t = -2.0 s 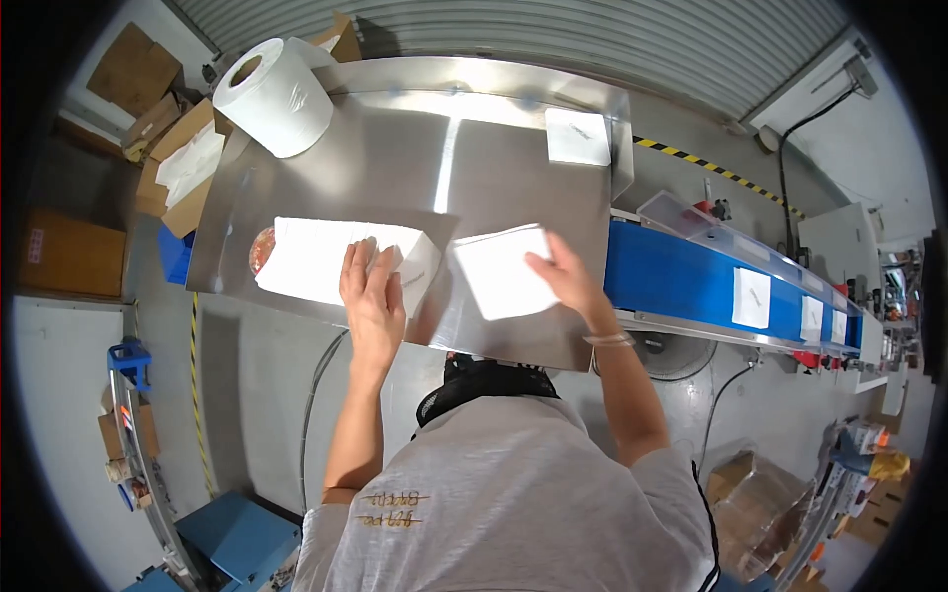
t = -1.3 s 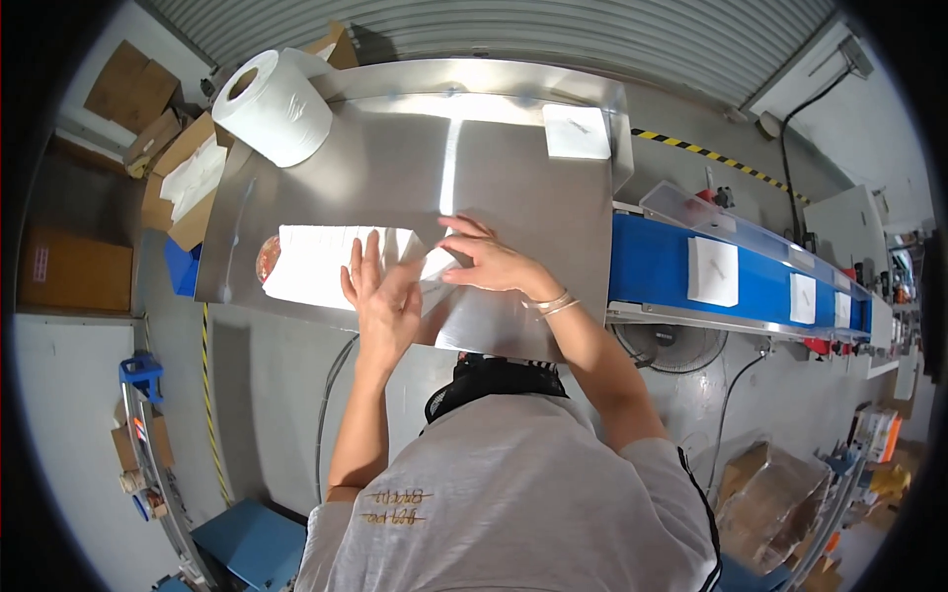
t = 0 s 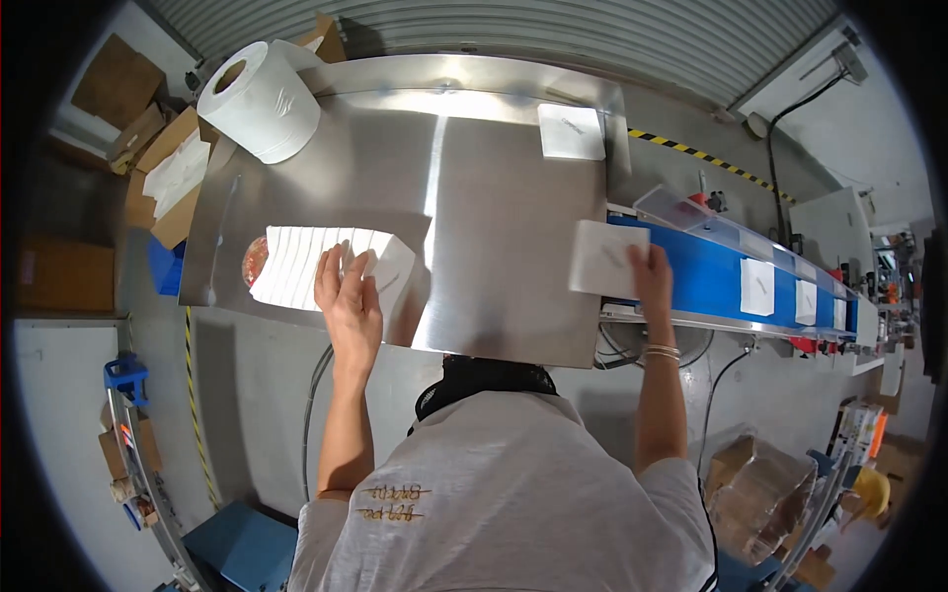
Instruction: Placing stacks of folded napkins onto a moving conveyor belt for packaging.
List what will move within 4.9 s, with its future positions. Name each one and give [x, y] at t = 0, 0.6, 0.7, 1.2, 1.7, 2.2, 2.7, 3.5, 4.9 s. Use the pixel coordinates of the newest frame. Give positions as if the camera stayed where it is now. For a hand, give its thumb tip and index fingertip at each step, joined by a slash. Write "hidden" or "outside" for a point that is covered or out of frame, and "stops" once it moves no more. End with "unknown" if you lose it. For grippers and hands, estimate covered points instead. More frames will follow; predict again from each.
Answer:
white folded napkin stack: [609, 259] [738, 284] [738, 284] [738, 284] [738, 284] [738, 284] [738, 284] hidden hidden
white folded napkin stack: hidden [405, 264] [420, 273] [662, 263] [721, 279] [721, 279] [721, 279] [721, 279] hidden
white folded napkin stack: hidden hidden hidden hidden [375, 282] [664, 265] [805, 327] stops
white folded napkin stack: hidden hidden hidden hidden hidden hidden [391, 286] [750, 314] [750, 314]
white folded napkin stack: hidden hidden hidden hidden hidden hidden hidden [315, 286] [727, 303]
left hand: [366, 283]/[367, 258] [378, 283]/[373, 248] [366, 281]/[347, 246] [360, 284]/[364, 261] [354, 279]/[338, 249] [349, 283]/[353, 261] [339, 278]/[325, 249] [349, 281]/[346, 256] [326, 278]/[326, 256]
right hand: [631, 249]/[638, 250] [418, 272]/[411, 237] [442, 265]/[444, 247] [646, 241]/[673, 232] [441, 262]/[439, 245] [628, 241]/[656, 222] [443, 254]/[448, 242] [389, 269]/[380, 234] [373, 244]/[367, 215]

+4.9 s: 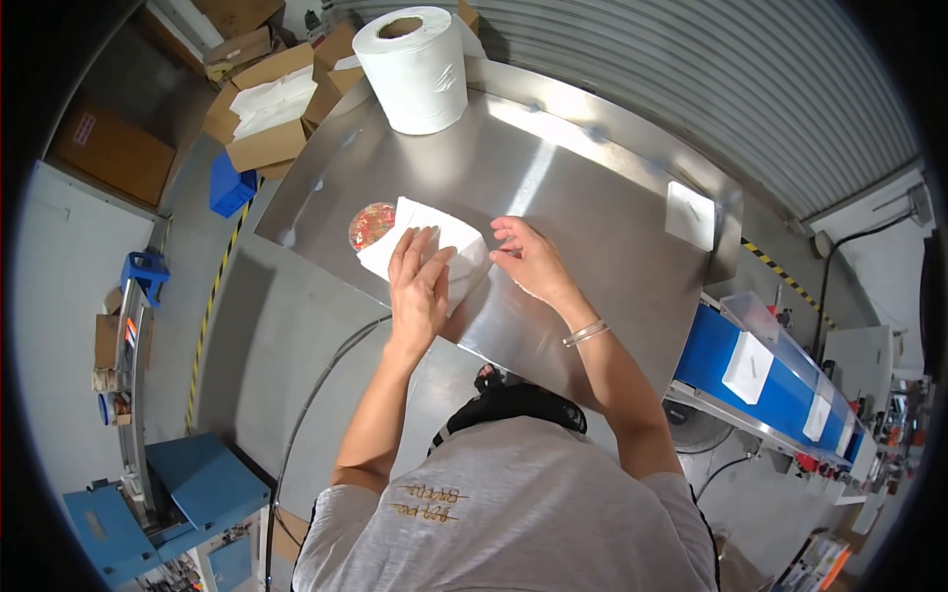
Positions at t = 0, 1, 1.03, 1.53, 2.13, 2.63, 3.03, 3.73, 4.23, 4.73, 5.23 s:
white folded napkin stack: hidden [717, 350] [723, 351] [829, 422] [829, 422] [829, 422] [829, 422] [829, 422] hidden hidden hidden
white folded napkin stack: hidden hidden hidden hidden [523, 275] [803, 389] [869, 441] stops
white folded napkin stack: hidden hidden hidden hidden hidden hidden hidden [622, 362] [760, 385] [797, 411] [797, 411]
white folded napkin stack: hidden hidden hidden hidden hidden hidden hidden hidden hidden [669, 368] [764, 372]
white folded napkin stack: hidden hidden hidden hidden hidden hidden hidden hidden hidden [710, 356] [727, 385]
left hand: [440, 271]/[449, 251] [424, 265]/[432, 241] [427, 265]/[435, 241] [433, 268]/[440, 248] [418, 258]/[397, 213] [557, 333]/[559, 302] [606, 364]/[634, 343] [611, 365]/[631, 345] [597, 355]/[620, 337] [602, 353]/[614, 336] [619, 344]/[643, 339]
right hand: [494, 256]/[495, 225] [726, 342]/[745, 342] [726, 337]/[747, 337] [494, 260]/[493, 227] [524, 275]/[527, 259] [729, 358]/[735, 355] [758, 377]/[774, 373] [645, 366]/[651, 347] [757, 373]/[778, 373] [641, 355]/[644, 336] [775, 371]/[776, 376]

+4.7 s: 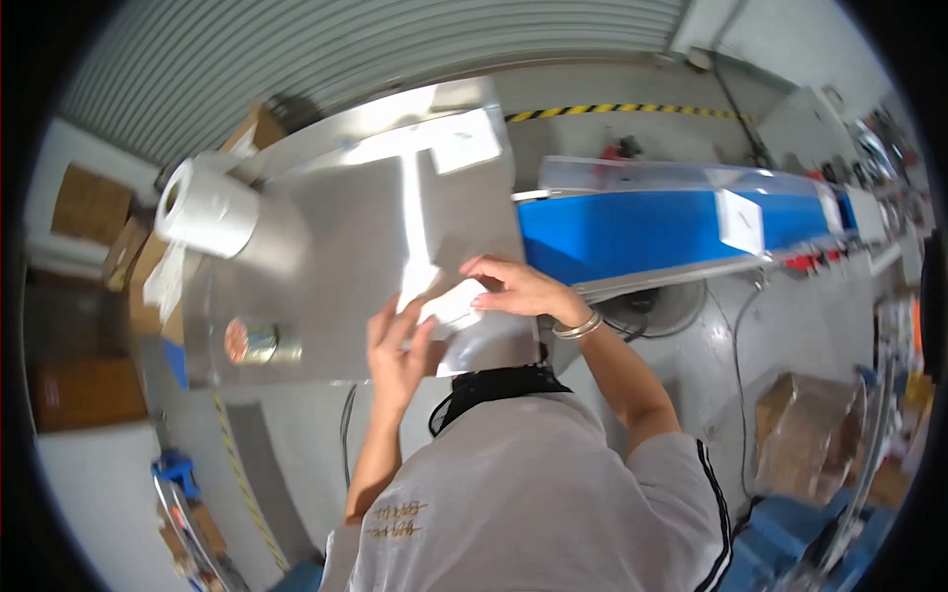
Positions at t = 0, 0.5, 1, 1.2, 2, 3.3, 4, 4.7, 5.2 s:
white folded napkin stack: [453, 305] [661, 209] [753, 205] [781, 207] [781, 207] hidden hidden hidden hidden
white folded napkin stack: [418, 283] [494, 286] [554, 263] [670, 250] [768, 205] [827, 262] hidden hidden hidden
left hand: [419, 326]/[416, 305] [429, 307]/[445, 288] [463, 291]/[483, 273] [547, 276]/[563, 262] [566, 275]/[563, 241] [536, 341]/[547, 331] [562, 582]/[575, 585] outside [591, 591]/[606, 590]
right hand: [477, 297]/[469, 277] [681, 198]/[691, 201] [738, 200]/[744, 202] [663, 220]/[645, 209] [757, 202]/[771, 197] [479, 477]/[482, 478] [431, 541]/[430, 536] [429, 546]/[428, 542] [487, 558]/[487, 557]

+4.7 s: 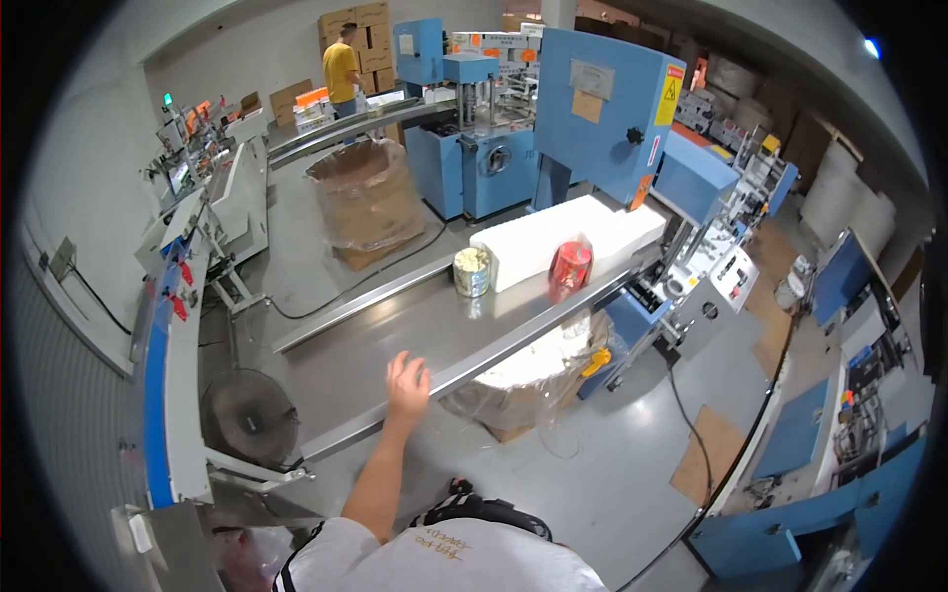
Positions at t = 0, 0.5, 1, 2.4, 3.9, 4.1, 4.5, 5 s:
left hand: [425, 374]/[422, 363] [431, 381]/[422, 367] [430, 388]/[419, 371] [477, 327]/[475, 331] [471, 325]/[470, 327] stops
right hand: [547, 544]/[546, 546] [542, 478]/[544, 477] [548, 469]/[549, 469] [604, 437]/[601, 436] [578, 469]/[572, 466] [576, 467]/[570, 464] [568, 464]/[561, 460] [565, 465]/[560, 461]

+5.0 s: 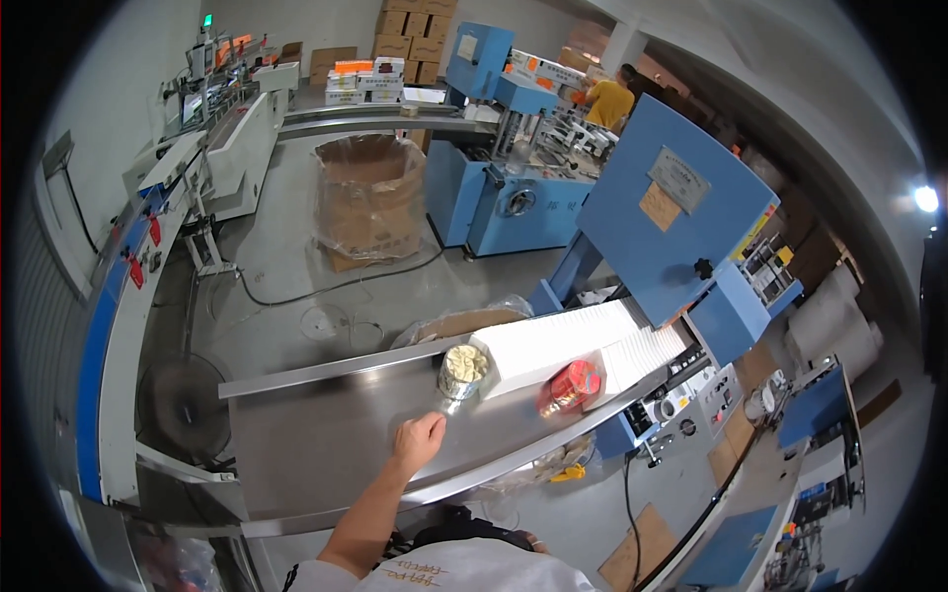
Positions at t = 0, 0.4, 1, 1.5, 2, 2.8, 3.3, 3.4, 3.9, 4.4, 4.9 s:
left hand: [442, 422]/[439, 420] [436, 421]/[434, 419] [429, 420]/[428, 418] [417, 425]/[415, 421] [420, 430]/[417, 423] [431, 442]/[427, 434] [435, 443]/[435, 435] [435, 444]/[434, 435] [428, 436]/[420, 435] stops
right hand: [502, 539]/[497, 534] [504, 539]/[502, 539] [509, 539]/[506, 539] [501, 541]/[501, 538] [482, 548]/[481, 547] [468, 559]/[469, 559] [508, 534]/[508, 529] [517, 525]/[514, 519] [540, 398]/[557, 374] [552, 408]/[557, 386] [600, 399]/[596, 383]

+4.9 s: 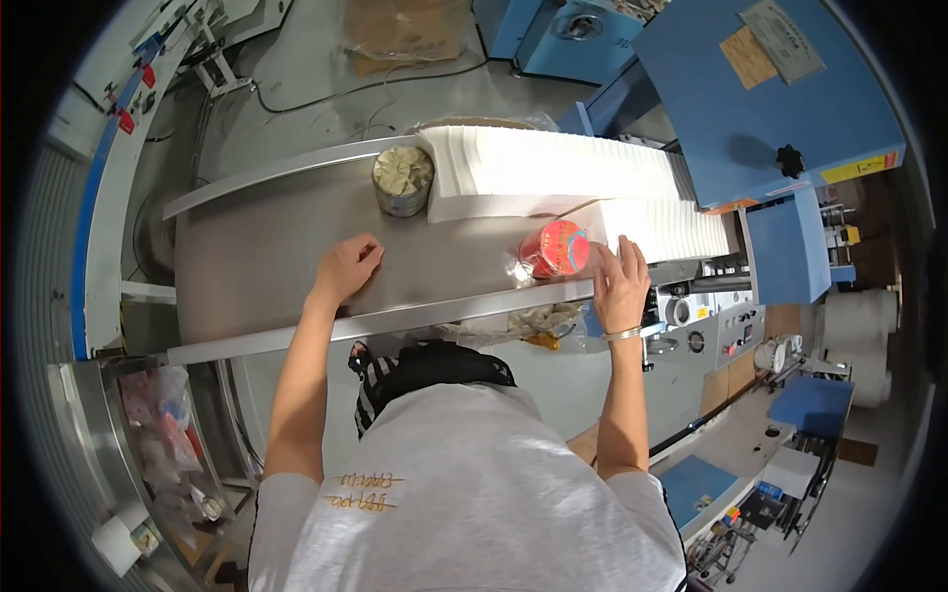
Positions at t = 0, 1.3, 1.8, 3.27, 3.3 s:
can with pale yellow top: [401, 179] [386, 264] [385, 275] stops
left hand: [380, 251]/[376, 251] [408, 263]/[401, 224] [426, 149]/[423, 163] [441, 164]/[416, 157] [440, 162]/[415, 156]
right hand: [601, 269]/[603, 245] [434, 198]/[431, 175] [487, 198]/[495, 171] [642, 159]/[643, 160] [642, 158]/[643, 158]

